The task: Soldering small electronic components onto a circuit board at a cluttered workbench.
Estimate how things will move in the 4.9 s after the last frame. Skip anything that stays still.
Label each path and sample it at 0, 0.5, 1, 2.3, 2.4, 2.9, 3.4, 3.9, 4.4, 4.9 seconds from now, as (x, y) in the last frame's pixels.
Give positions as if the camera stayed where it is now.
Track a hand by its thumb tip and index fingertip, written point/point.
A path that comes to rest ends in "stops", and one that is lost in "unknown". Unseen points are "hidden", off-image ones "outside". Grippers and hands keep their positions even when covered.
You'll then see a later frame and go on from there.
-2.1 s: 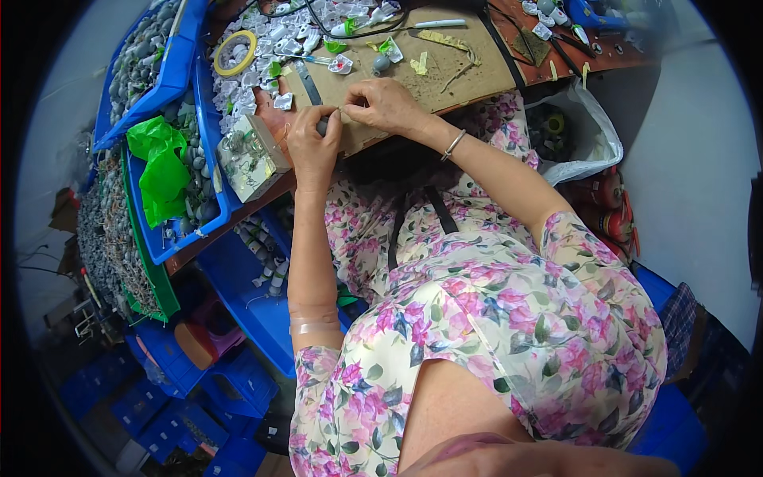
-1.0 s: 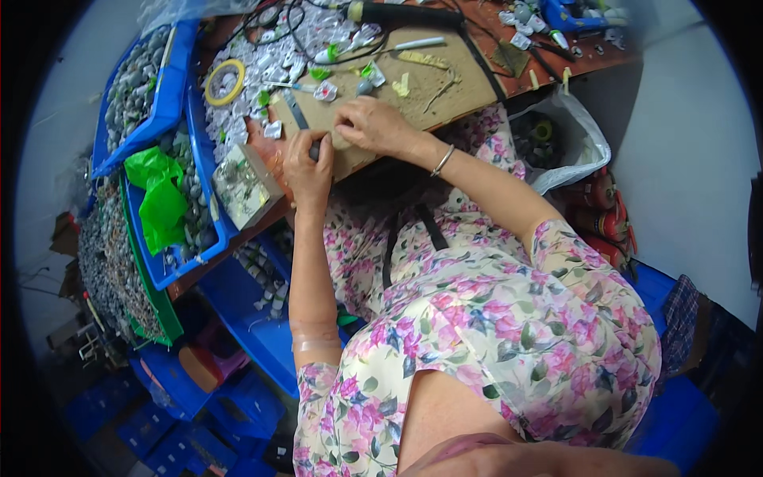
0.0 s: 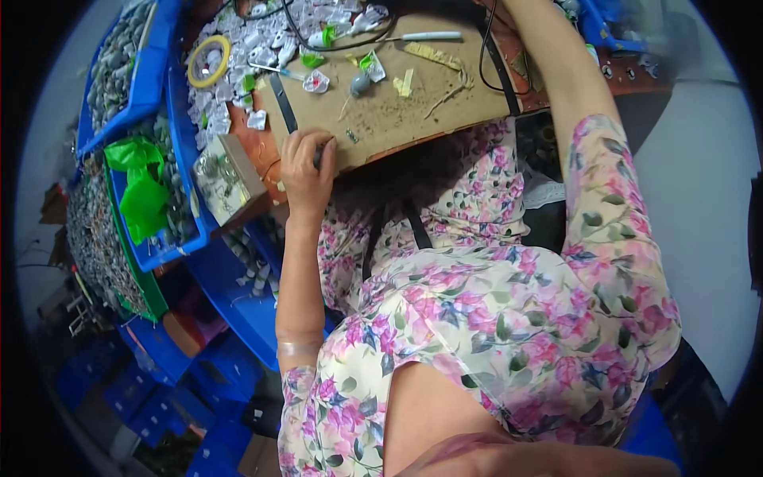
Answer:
soldering iron with gray and black handle: hidden hidden (458, 129) (577, 119) (572, 118) (565, 118) (567, 120) (575, 128) (589, 127) (580, 129)
gray rounded plastic part with wires: (318, 155) (337, 158) (339, 159) (307, 138) (307, 118) (304, 126) stops
left hand: (332, 140)/(328, 139) (346, 143)/(345, 141) (346, 142)/(344, 142) (314, 122)/(311, 118) (316, 106)/(311, 98) (510, 99)/(519, 76) stops
right hand: outside outside (467, 144)/(455, 127) (573, 124)/(574, 108) (570, 124)/(571, 108) (564, 126)/(563, 111) (567, 131)/(574, 114) (572, 145)/(574, 131) (585, 139)/(586, 127) (590, 135)/(581, 125)

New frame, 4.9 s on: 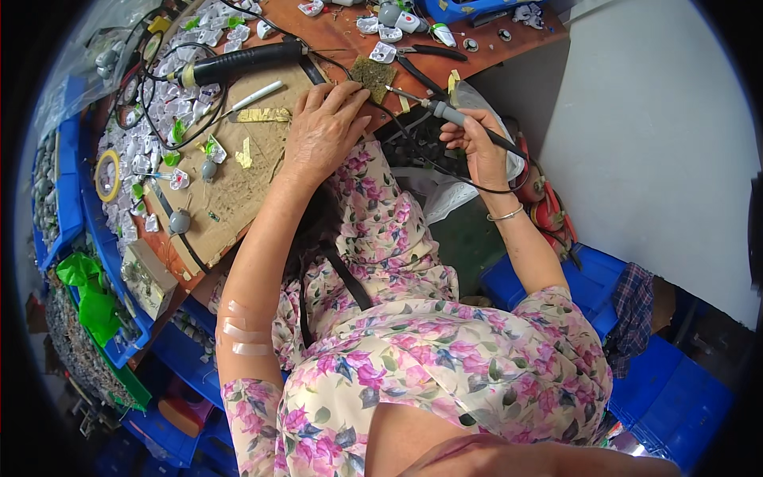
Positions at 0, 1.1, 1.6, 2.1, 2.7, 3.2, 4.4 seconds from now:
soldering iron with gray and black handle: (455, 117) (181, 206) (169, 201) (168, 201) (166, 204) hidden (274, 157)
left hand: (364, 120)/(365, 91) (126, 260)/(120, 257) (134, 243)/(132, 243) (137, 244)/(135, 243) (137, 245)/(134, 244) (137, 245)/(135, 244) (202, 220)/(198, 217)
right hand: (468, 119)/(457, 112) (191, 214)/(179, 195) (168, 199)/(167, 194) stops

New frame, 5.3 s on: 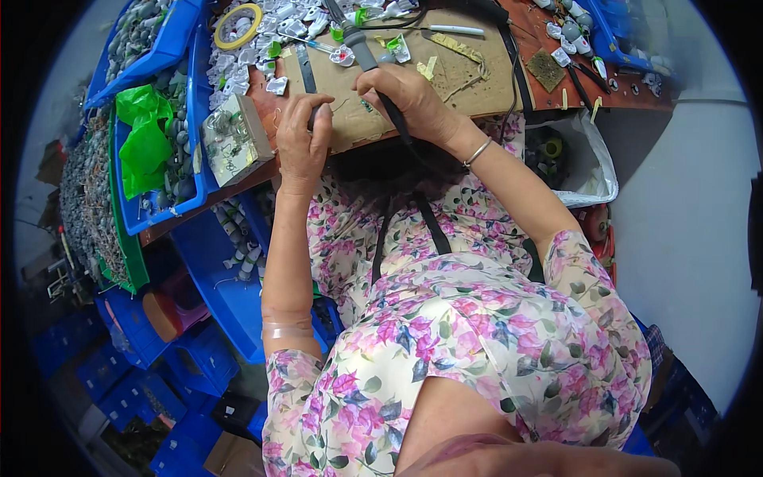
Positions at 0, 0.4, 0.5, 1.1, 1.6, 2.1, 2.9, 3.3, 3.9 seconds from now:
soldering iron with gray and black handle: (365, 58) (356, 60) (355, 60) (349, 68) (396, 76) (443, 133) (438, 129) stops
gray rounded plastic part with wires: (314, 117) (325, 116) (321, 121) (319, 129) (323, 133) (345, 125) (344, 130) (343, 131) hidden
left hand: (328, 108)/(328, 99) (324, 104)/(332, 100) (333, 105)/(336, 102) (343, 114)/(339, 110) (345, 119)/(340, 117) (359, 113)/(356, 112) (354, 117)/(353, 115) (353, 117)/(353, 117) unknown
right hand: (366, 96)/(363, 86) (352, 99)/(352, 88) (350, 100)/(351, 88) (348, 108)/(348, 94) (391, 125)/(391, 104) (458, 153)/(450, 137) (457, 147)/(447, 130) (455, 146)/(443, 129) (453, 146)/(441, 129)

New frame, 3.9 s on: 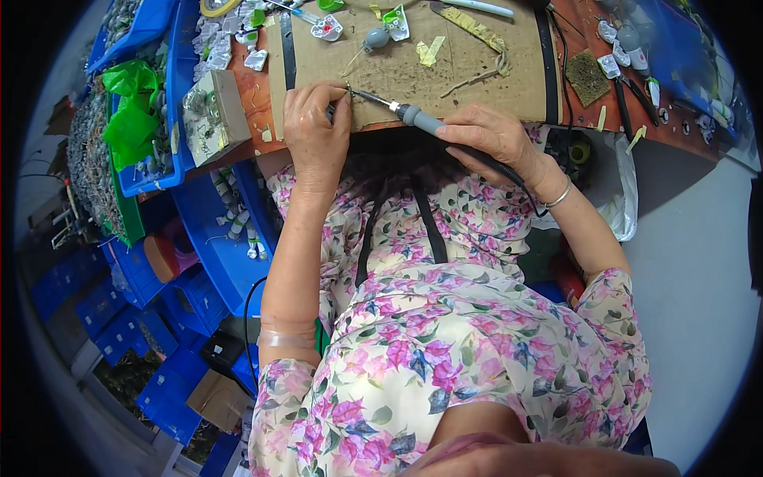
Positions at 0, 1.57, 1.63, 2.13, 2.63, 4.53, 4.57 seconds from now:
soldering iron with gray and black handle: (432, 125) (435, 114) (435, 114) (433, 114) (435, 114) (349, 40) (350, 39)
right hand: (453, 146)/(436, 130) (458, 139)/(443, 121) (458, 139)/(444, 121) (458, 140)/(443, 122) (458, 140)/(444, 121) (372, 90)/(354, 77) (372, 90)/(355, 78)

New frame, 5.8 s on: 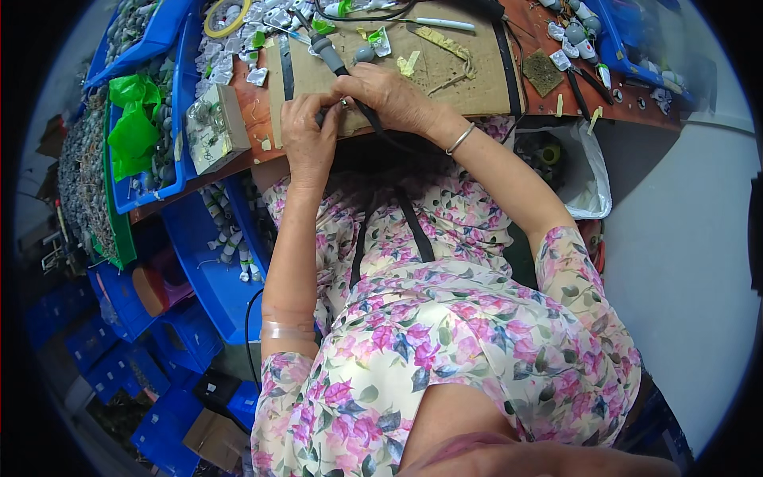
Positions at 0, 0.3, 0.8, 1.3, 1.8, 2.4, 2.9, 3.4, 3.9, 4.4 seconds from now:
soldering iron with gray and black handle: (334, 62) (333, 63) (334, 67) (439, 96) (419, 135) (414, 135) (415, 134) (417, 134) (419, 133) (419, 115)
right hand: (356, 103)/(339, 92) (362, 108)/(339, 94) (360, 107)/(337, 95) (444, 133)/(437, 113) (438, 158)/(427, 142) stops

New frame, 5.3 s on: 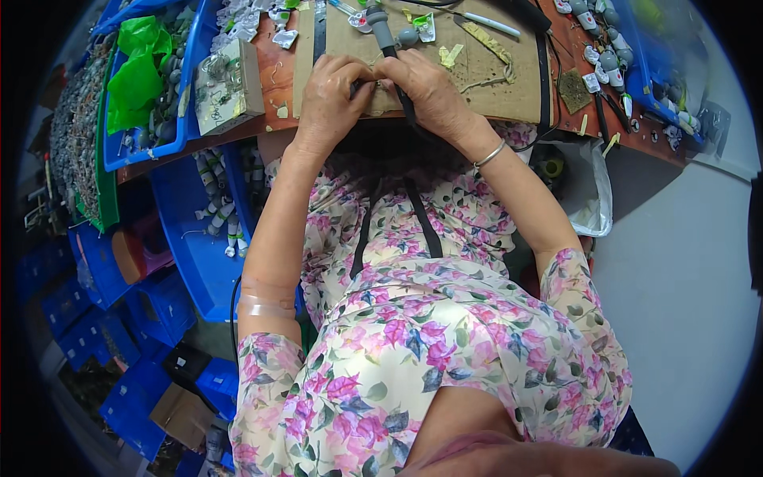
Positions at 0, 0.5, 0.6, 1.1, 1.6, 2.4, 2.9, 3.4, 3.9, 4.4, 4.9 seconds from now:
soldering iron with gray and black handle: (385, 41) (383, 44) (387, 42) (380, 46) (392, 57) (391, 80) (449, 134) (438, 143) (437, 143) (436, 142) hidden
right hand: (388, 81)/(379, 70) (386, 83)/(378, 74) (386, 82)/(379, 72) (388, 86)/(373, 76) (394, 100)/(386, 89) (395, 121)/(391, 115) (455, 165)/(451, 148) (449, 170)/(441, 154) stops

